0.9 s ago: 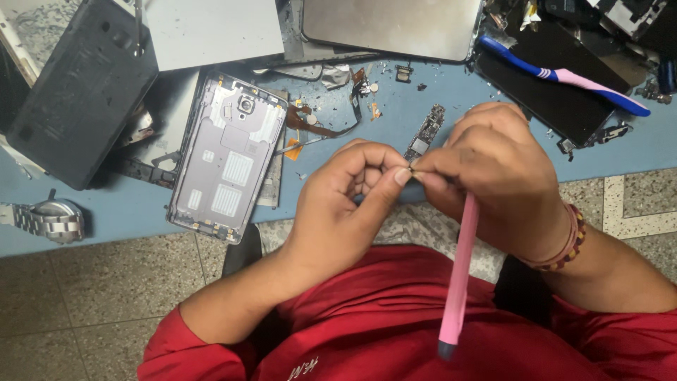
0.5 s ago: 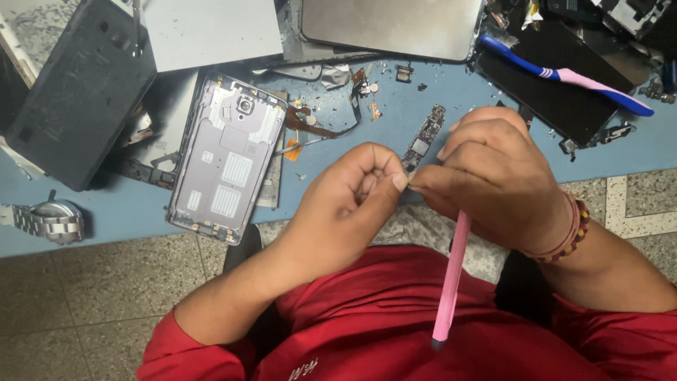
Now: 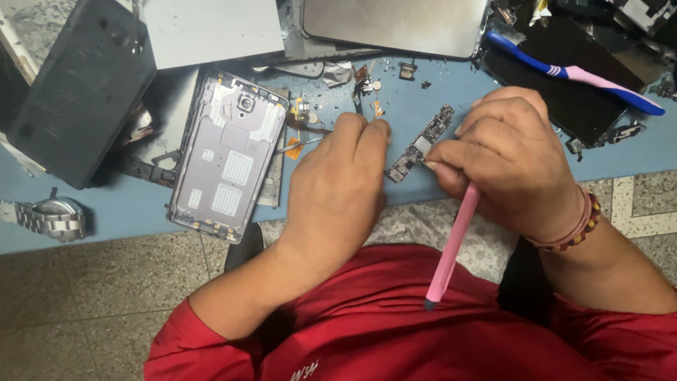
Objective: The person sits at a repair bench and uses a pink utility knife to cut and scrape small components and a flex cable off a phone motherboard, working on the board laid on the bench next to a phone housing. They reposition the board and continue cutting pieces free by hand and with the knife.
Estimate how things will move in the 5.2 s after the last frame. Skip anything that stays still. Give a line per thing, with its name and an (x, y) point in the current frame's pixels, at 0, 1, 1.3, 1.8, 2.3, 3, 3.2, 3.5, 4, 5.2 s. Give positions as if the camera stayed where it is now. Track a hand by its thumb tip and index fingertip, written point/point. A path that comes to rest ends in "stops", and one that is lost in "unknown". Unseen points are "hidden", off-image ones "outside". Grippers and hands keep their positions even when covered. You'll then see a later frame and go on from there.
pink utility knife: (458, 230) (475, 252) (474, 254) (604, 211) (572, 229) (558, 246) (556, 245) (535, 249) (508, 242) (544, 229)
small metal phone component: (424, 162) (429, 172) (427, 173) (422, 168) (421, 168) (418, 172) (418, 173) (418, 172) (406, 157) (413, 160)
left hand: (370, 165)/(384, 133) (423, 192)/(428, 160) (417, 188)/(425, 166) (414, 184)/(420, 165) (413, 183)/(416, 171) (406, 184)/(413, 179) (403, 183)/(412, 178) (402, 181)/(415, 176) (391, 160)/(404, 160) (395, 175)/(409, 158)
right hand: (427, 161)/(433, 154) (425, 189)/(433, 176) (428, 195)/(437, 179) (588, 183)/(529, 155) (476, 191)/(498, 186) (443, 199)/(468, 188) (442, 202)/(467, 189) (440, 201)/(463, 191) (419, 188)/(442, 177) (437, 179)/(466, 169)

